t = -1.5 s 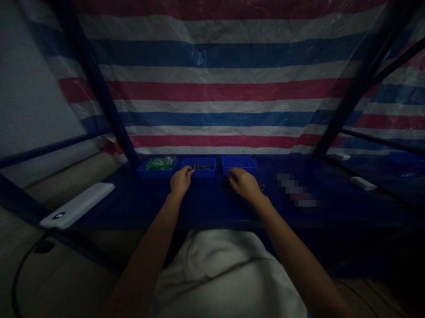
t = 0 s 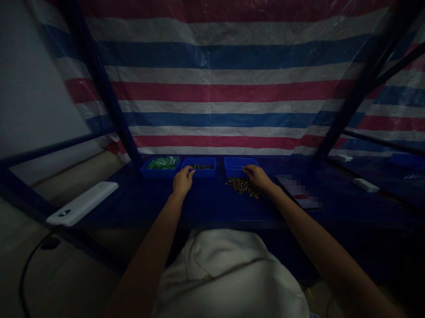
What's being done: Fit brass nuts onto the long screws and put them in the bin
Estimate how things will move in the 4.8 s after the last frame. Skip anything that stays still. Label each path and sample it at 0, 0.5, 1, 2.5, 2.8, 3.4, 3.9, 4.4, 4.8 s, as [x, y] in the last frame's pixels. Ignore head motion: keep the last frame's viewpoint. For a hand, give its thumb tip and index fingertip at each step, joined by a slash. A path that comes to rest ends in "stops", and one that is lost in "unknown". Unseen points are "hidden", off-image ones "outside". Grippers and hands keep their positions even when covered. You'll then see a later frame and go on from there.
small brass nut: hidden hidden hidden [230, 167] [230, 168] [237, 169] [239, 160] hidden hidden
right hand: [244, 171]/[241, 170] [243, 172]/[240, 170] [230, 187]/[229, 184] [233, 165]/[231, 168] [232, 168]/[232, 167] [239, 172]/[238, 169] [238, 161]/[238, 161] [229, 183]/[226, 183] [228, 186]/[226, 187]

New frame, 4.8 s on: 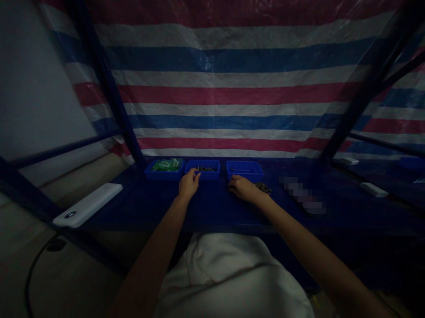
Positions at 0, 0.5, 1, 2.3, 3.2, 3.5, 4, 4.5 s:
small brass nut: [229, 186] [230, 171] [233, 169] [242, 164] hidden hidden hidden hidden
small brass nut: hidden hidden hidden hidden hidden hidden [225, 192] [235, 171]
right hand: [231, 189]/[229, 190] [232, 173]/[229, 171] [236, 167]/[233, 170] [243, 167]/[241, 163] [243, 182]/[242, 183] [228, 189]/[226, 190] [226, 194]/[225, 192] [238, 168]/[234, 169]

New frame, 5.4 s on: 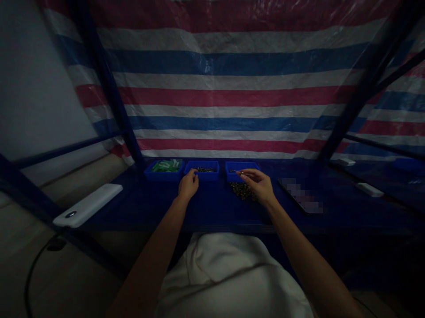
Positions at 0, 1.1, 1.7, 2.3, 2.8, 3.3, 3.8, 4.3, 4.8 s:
small brass nut: hidden hidden hidden [224, 194] [230, 175] [237, 172] [246, 168] [245, 165] hidden
right hand: [243, 177]/[242, 173] [235, 186]/[233, 186] [231, 191]/[230, 192] [225, 196]/[224, 193] [230, 178]/[229, 175] [239, 172]/[239, 172] [248, 171]/[246, 168] [244, 167]/[243, 164] [248, 186]/[245, 186]

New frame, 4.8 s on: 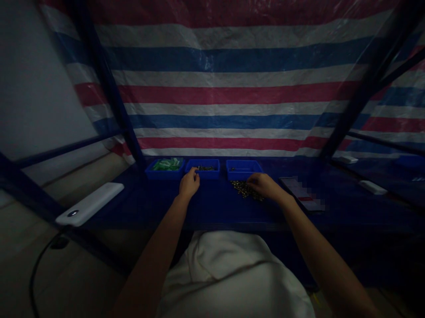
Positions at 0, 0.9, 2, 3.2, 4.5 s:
small brass nut: hidden [259, 199] [246, 168] [246, 161] hidden
right hand: [249, 184]/[247, 184] [260, 200]/[260, 201] [245, 169]/[245, 167] [244, 160]/[244, 161] [253, 202]/[251, 198]

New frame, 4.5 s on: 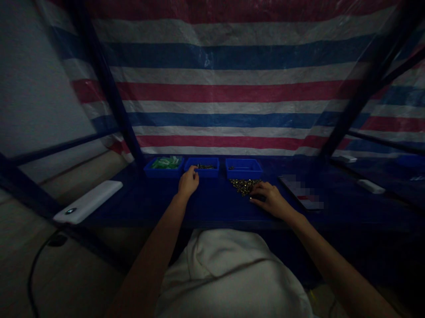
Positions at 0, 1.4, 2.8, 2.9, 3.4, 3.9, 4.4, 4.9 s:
small brass nut: [251, 199] [252, 167] hidden hidden hidden hidden hidden hidden
small brass nut: hidden hidden [257, 196] [257, 195] [247, 164] [242, 170] [250, 162] [248, 161]
right hand: [252, 200]/[250, 197] [256, 168]/[249, 168] [259, 197]/[259, 198] [259, 197]/[259, 199] [248, 162]/[247, 166] [243, 174]/[244, 170] [249, 161]/[250, 164] [247, 161]/[247, 160]

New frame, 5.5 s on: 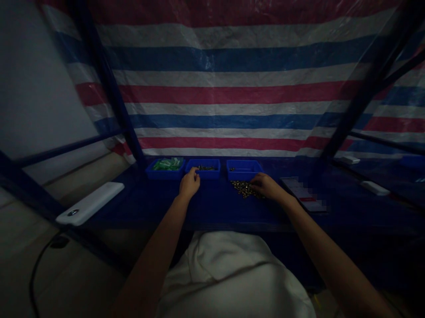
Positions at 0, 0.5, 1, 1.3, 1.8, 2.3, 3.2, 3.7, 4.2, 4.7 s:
small brass nut: [250, 185] [246, 173] [245, 165] [245, 169] [249, 162] hidden hidden hidden hidden hidden
small brass nut: hidden hidden hidden hidden hidden hidden [243, 197] [245, 163] [258, 174] [256, 156]
left hand: [198, 176]/[199, 170] [198, 176]/[199, 170] [198, 176]/[199, 170] [198, 176]/[199, 170] [198, 175]/[199, 170] [201, 179]/[200, 169] [201, 188]/[204, 184] stops
right hand: [252, 186]/[250, 185] [248, 174]/[247, 173] [243, 164]/[243, 167] [245, 168]/[246, 170] [250, 164]/[249, 164] [251, 168]/[249, 165] [245, 197]/[244, 196] [247, 162]/[244, 169] [261, 175]/[259, 173] [255, 157]/[257, 156]

